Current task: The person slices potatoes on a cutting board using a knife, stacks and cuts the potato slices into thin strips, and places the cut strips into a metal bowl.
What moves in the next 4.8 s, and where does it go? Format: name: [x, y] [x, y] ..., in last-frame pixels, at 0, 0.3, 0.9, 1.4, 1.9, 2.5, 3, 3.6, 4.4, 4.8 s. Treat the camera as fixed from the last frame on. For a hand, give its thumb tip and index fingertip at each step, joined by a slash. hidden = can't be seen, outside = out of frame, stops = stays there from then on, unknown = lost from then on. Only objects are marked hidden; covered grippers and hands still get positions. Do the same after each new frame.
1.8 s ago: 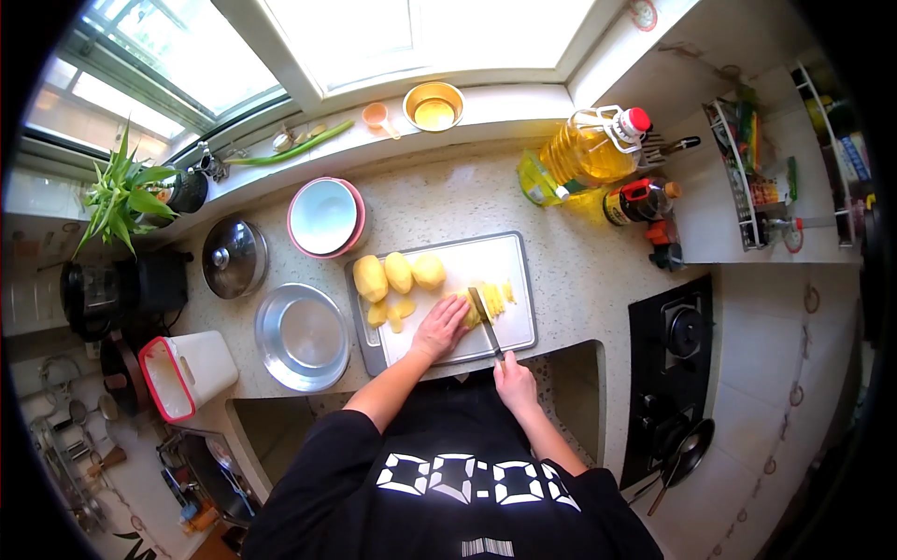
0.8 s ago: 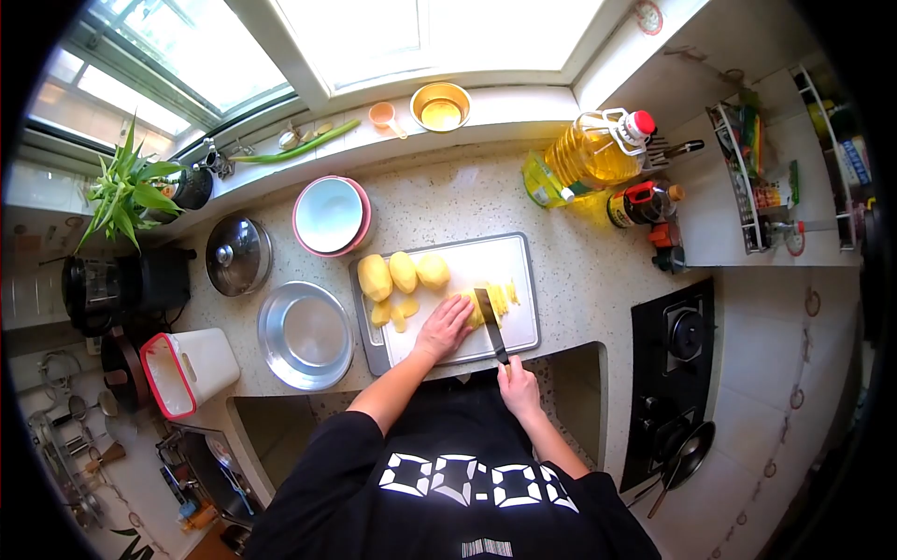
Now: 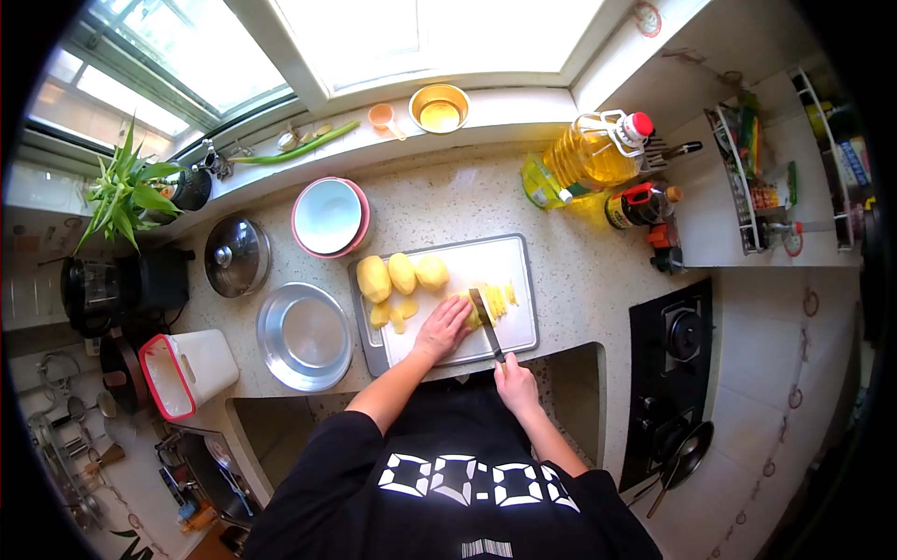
cleaver with wooden handle: [488, 325] [489, 322] [495, 323] [440, 308] [332, 341] [327, 356] [312, 366] [402, 312] [507, 332] [492, 332]
stack of potato slices: [467, 309] [467, 309] [468, 309] [482, 297] [482, 297] [482, 297] [482, 297] [482, 297] [462, 305] [461, 306]
bunch of thin potato strips: [492, 301] [492, 301] [493, 301] [427, 291] [323, 329] [320, 333] [312, 325] stops
left hand: [469, 329]/[471, 305] [468, 328]/[471, 305] [469, 328]/[470, 305] [408, 347]/[404, 329] [332, 386]/[314, 362] [331, 369]/[310, 350] [288, 350]/[278, 334] [326, 352]/[320, 331] [466, 328]/[474, 315] [463, 331]/[474, 314]
right hand: [496, 364]/[505, 362] [499, 361]/[508, 357] [502, 365]/[510, 359] [472, 351]/[475, 331] [379, 362]/[369, 344] [365, 368]/[359, 356] [348, 377]/[345, 368] [431, 353]/[437, 345] [518, 373]/[526, 368] [502, 372]/[511, 368]

